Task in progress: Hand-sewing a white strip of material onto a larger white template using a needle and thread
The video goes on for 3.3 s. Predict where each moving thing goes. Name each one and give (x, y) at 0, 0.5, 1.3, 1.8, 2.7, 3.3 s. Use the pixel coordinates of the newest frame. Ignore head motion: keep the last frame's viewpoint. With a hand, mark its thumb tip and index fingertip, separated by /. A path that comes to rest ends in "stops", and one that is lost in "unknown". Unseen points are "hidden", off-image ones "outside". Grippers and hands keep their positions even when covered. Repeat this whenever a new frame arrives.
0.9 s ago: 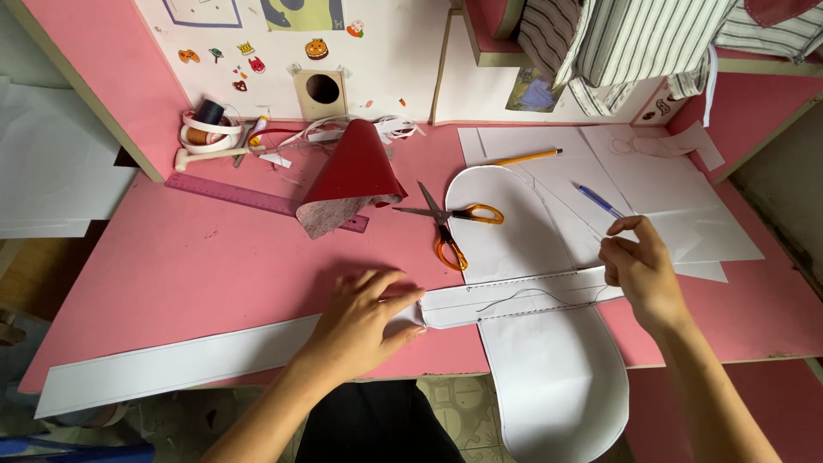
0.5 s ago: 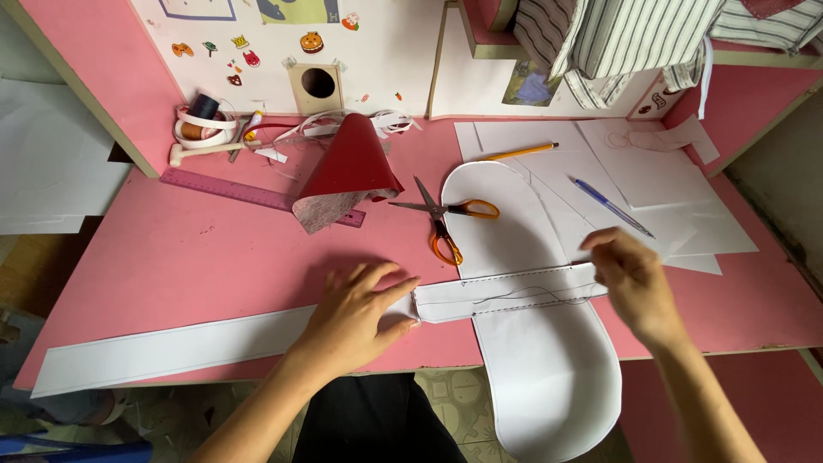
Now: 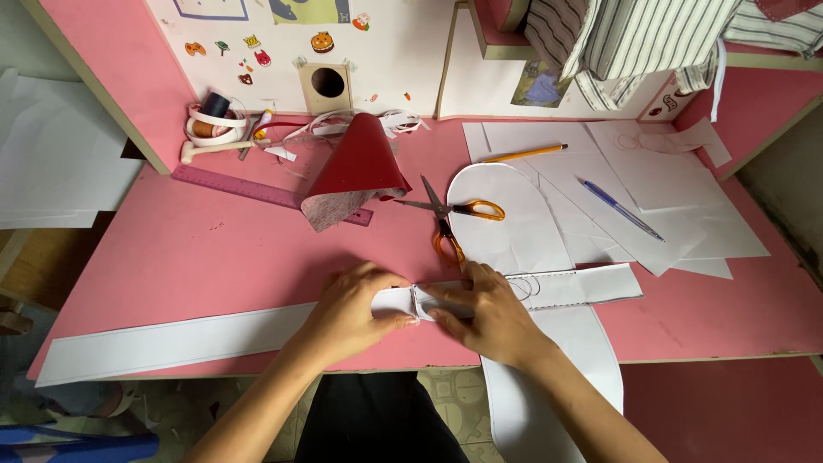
long white strip: (228, 336) (234, 321) (242, 307) (244, 299) (231, 317) (230, 323)
left hand: (409, 322)/(408, 284) (398, 307)/(385, 298) (392, 280)/(381, 294) (388, 290)/(380, 301) (407, 299)/(407, 294) (409, 299)/(405, 292)
right hand: (432, 313)/(423, 292) (437, 312)/(416, 302) (437, 315)/(416, 299) (436, 317)/(417, 307) (441, 320)/(414, 314) (462, 297)/(421, 286)

